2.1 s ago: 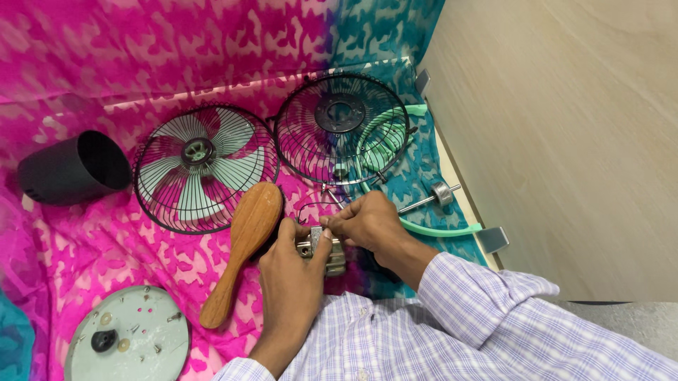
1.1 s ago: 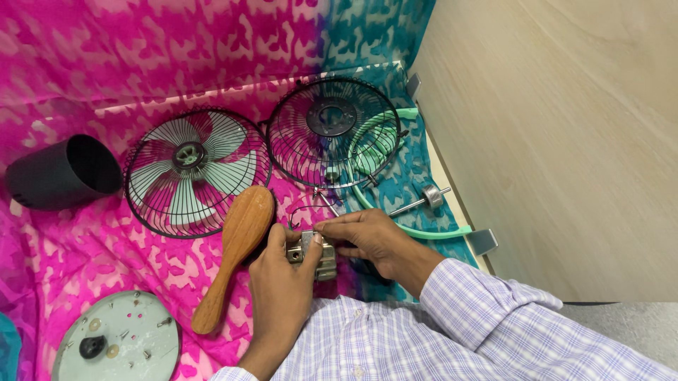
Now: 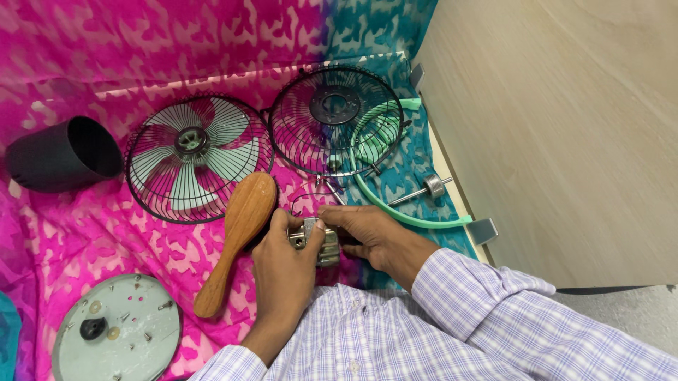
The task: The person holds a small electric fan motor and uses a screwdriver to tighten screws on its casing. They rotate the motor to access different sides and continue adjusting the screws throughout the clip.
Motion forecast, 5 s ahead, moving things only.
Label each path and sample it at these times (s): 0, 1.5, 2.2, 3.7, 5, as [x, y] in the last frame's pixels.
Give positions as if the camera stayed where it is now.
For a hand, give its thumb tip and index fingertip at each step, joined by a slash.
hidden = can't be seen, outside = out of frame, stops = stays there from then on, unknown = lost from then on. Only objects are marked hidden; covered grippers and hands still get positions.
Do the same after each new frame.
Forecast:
left hand: [320, 222]/[298, 231] [322, 226]/[302, 231] [324, 228]/[304, 233] [332, 245]/[301, 232] [322, 265]/[317, 214]
right hand: [322, 214]/[320, 214] [319, 221]/[324, 222] [335, 222]/[326, 217] [345, 239]/[322, 222] [348, 222]/[341, 215]

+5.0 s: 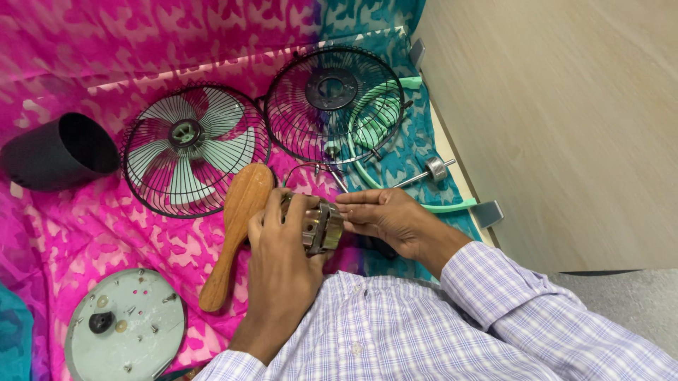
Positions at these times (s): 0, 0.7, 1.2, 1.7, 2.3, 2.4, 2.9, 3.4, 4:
left hand: [320, 255]/[312, 204] [339, 247]/[299, 213] [340, 250]/[301, 213] [339, 251]/[300, 213] [340, 249]/[300, 213] [340, 250]/[300, 214] [340, 250]/[289, 202] [341, 245]/[294, 212] [341, 246]/[295, 213]
right hand: [346, 210]/[339, 203] [330, 203]/[329, 194] [328, 201]/[324, 196] [330, 207]/[335, 200] [327, 206]/[325, 198] [325, 205]/[324, 196] [326, 204]/[334, 205] [328, 207]/[330, 201] [320, 205]/[322, 203]

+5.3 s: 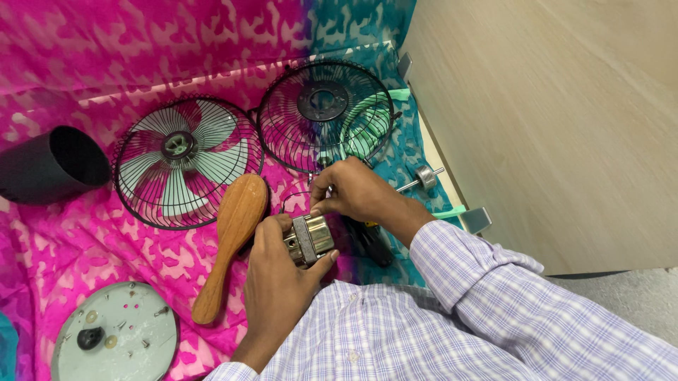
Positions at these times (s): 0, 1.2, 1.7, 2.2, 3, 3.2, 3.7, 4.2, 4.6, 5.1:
right hand: [317, 216]/[316, 203] [312, 211]/[315, 211] [313, 217]/[313, 215] [314, 219]/[328, 218] [312, 214]/[314, 210] [312, 213]/[312, 214] [308, 202]/[310, 210] [311, 209]/[310, 213] [305, 207]/[309, 214] [303, 210]/[310, 215]

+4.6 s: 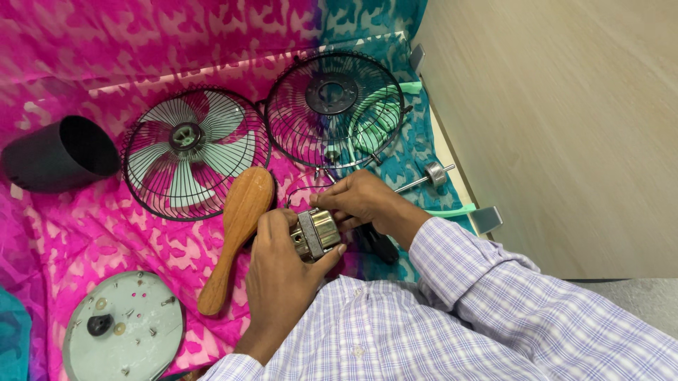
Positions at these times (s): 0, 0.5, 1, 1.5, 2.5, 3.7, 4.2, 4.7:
black wire fan guard without blades: [334, 109] [334, 109] [334, 109] [334, 109] [334, 109] [334, 109] [334, 109] [329, 93]
right hand: [312, 201]/[315, 208] [310, 204]/[317, 209] [319, 210]/[319, 207] [319, 209]/[321, 207] [340, 213]/[320, 205] [322, 219]/[317, 202] [326, 182]/[329, 171] [326, 178]/[314, 157]

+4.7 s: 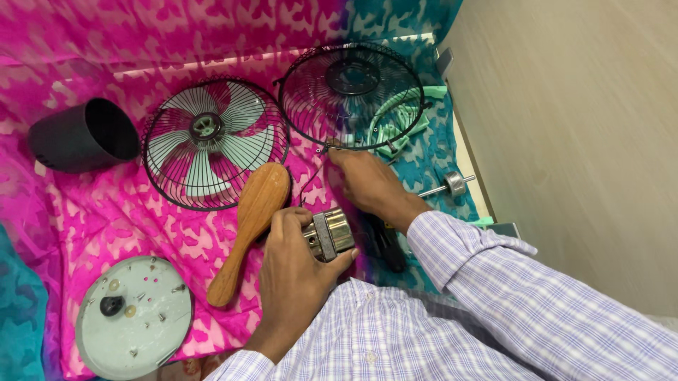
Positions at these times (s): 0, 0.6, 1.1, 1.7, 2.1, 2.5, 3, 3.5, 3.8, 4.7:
right hand: [342, 178]/[332, 157] [347, 192]/[344, 187] [357, 203]/[359, 196] [332, 208]/[349, 207] [333, 209]/[344, 207] [331, 210]/[335, 207] [324, 203]/[332, 205] [330, 205]/[328, 207] [328, 209]/[329, 210] [323, 202]/[342, 208]

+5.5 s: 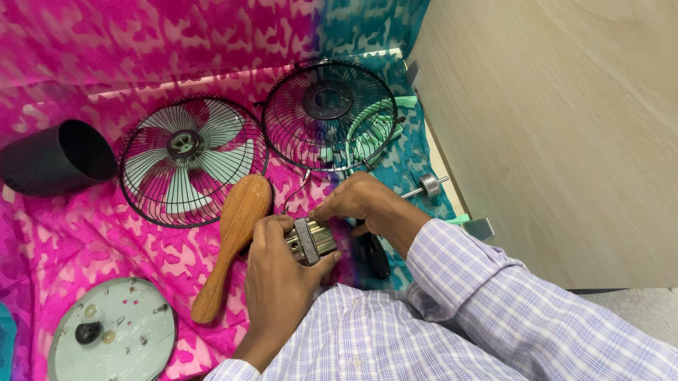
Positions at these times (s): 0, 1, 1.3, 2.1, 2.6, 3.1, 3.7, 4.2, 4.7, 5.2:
right hand: [314, 217]/[321, 214] [306, 217]/[321, 217] [312, 215]/[318, 217] [326, 222]/[321, 216] [318, 220]/[318, 217] [319, 221]/[319, 214] [317, 213]/[317, 216] [320, 217]/[320, 219] [323, 220]/[321, 213] [327, 218]/[333, 222]

